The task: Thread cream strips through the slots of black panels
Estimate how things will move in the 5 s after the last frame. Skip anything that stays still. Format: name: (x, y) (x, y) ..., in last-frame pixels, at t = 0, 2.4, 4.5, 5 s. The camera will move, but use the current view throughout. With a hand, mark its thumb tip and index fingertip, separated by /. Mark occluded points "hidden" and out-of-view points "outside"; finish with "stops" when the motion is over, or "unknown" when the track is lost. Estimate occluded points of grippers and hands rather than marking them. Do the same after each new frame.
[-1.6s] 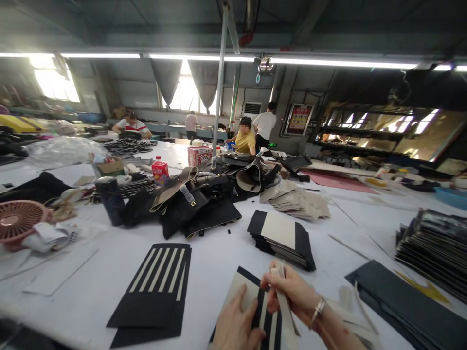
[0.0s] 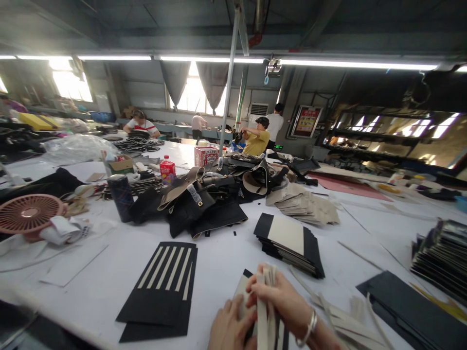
black panel with cream stripes: (252, 319) (260, 300) hidden (173, 269)
left hand: (257, 341)/(257, 310) (245, 284)/(249, 278) unknown
right hand: (251, 295)/(252, 292) (264, 307)/(242, 287) (276, 242)/(277, 234) (289, 256)/(274, 244)

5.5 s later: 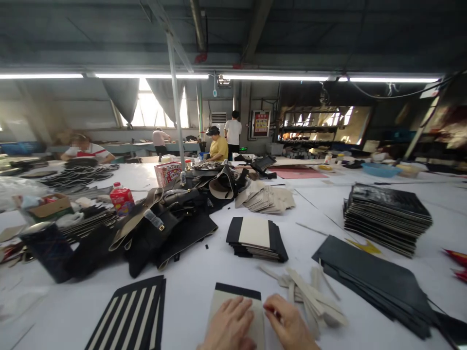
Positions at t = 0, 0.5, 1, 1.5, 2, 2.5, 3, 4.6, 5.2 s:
black panel with cream stripes: (235, 323) (235, 321) (235, 325) (230, 324) (228, 325) (228, 326) (227, 329) (223, 332) (226, 323)
bunch of cream strips: hidden hidden hidden (278, 298) (266, 301) (254, 303) (259, 306) (237, 327) (232, 287)
left hand: outside/(253, 317) (258, 338)/(260, 313) (257, 341)/(261, 313) (260, 330)/(259, 304) (268, 334)/(259, 306) unknown
right hand: (266, 311)/(261, 317) (264, 303)/(259, 300) (263, 337)/(268, 337) (263, 304)/(265, 305) (251, 307)/(252, 304) (249, 311)/(251, 309) (239, 292)/(247, 303) (222, 326)/(236, 328) (231, 298)/(231, 294)

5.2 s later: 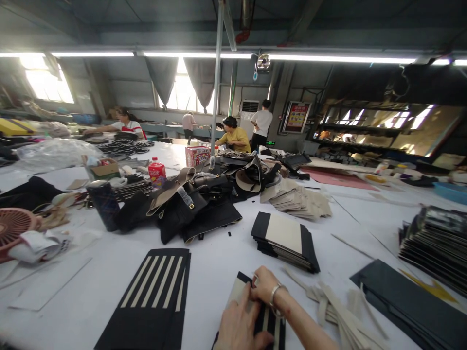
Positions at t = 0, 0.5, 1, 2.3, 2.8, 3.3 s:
bunch of cream strips: (256, 282) (258, 291) (254, 331) (243, 288) (245, 298) (257, 285)
left hand: (267, 344)/(261, 296) outside/(258, 330) unknown
right hand: (254, 293)/(254, 288) (253, 300)/(253, 294) (238, 319)/(245, 330) (244, 295)/(240, 295) (236, 296)/(237, 304) (248, 297)/(244, 300)

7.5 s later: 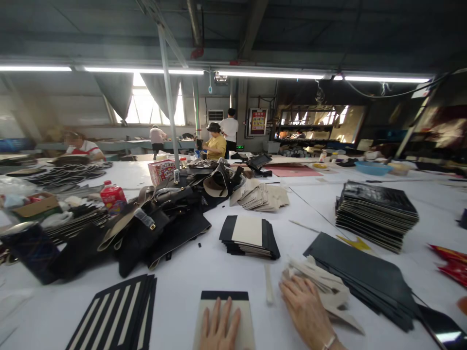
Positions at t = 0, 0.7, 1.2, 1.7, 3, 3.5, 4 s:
black panel with cream stripes: (223, 327) (222, 329) (222, 331) (221, 334) (222, 347) hidden hidden
bunch of cream strips: hidden hidden hidden (271, 326) (240, 303) (243, 341) (240, 330)
right hand: (287, 293)/(278, 287) (249, 305)/(245, 302) (255, 336)/(251, 333) (252, 320)/(256, 318) (237, 313)/(238, 313) (233, 318)/(245, 328) (218, 308)/(224, 319)

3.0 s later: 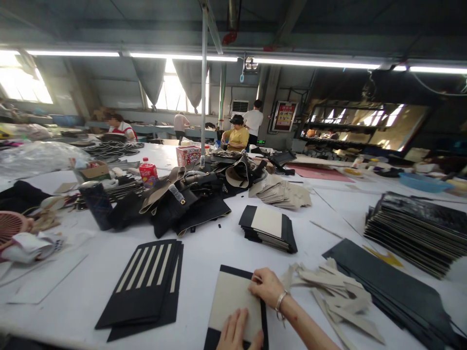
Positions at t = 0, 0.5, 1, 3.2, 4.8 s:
black panel with cream stripes: (237, 311) hidden hidden hidden (234, 298)
bunch of cream strips: (258, 281) (262, 309) (263, 298) (248, 288) (238, 284)
right hand: (254, 288)/(255, 288) (254, 289)/(264, 300) (244, 276)/(248, 286) (232, 276)/(233, 281) (225, 290)/(225, 288)

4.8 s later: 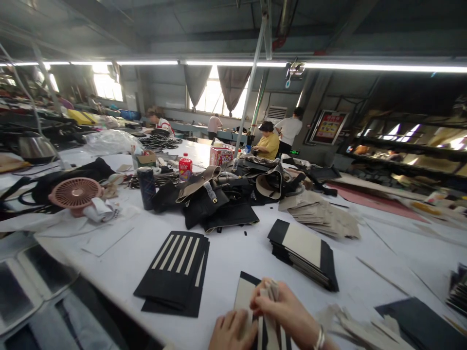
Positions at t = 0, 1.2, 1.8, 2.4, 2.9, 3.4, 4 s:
black panel with cream stripes: (257, 317) (260, 322) (262, 315) (265, 308) (262, 311) (264, 326) (263, 331)
bunch of cream strips: (271, 306) (255, 281) (265, 290) hidden hidden (257, 311) hidden
single cream strip: hidden hidden hidden (237, 305) (233, 317) outside hidden
left hand: (257, 346)/(259, 316) (244, 339)/(253, 326) unknown
right hand: (256, 307)/(256, 305) (250, 292)/(252, 286) (258, 303)/(254, 307) (262, 316)/(239, 288) (261, 316)/(240, 286) (251, 319)/(244, 299) (292, 328)/(285, 308)

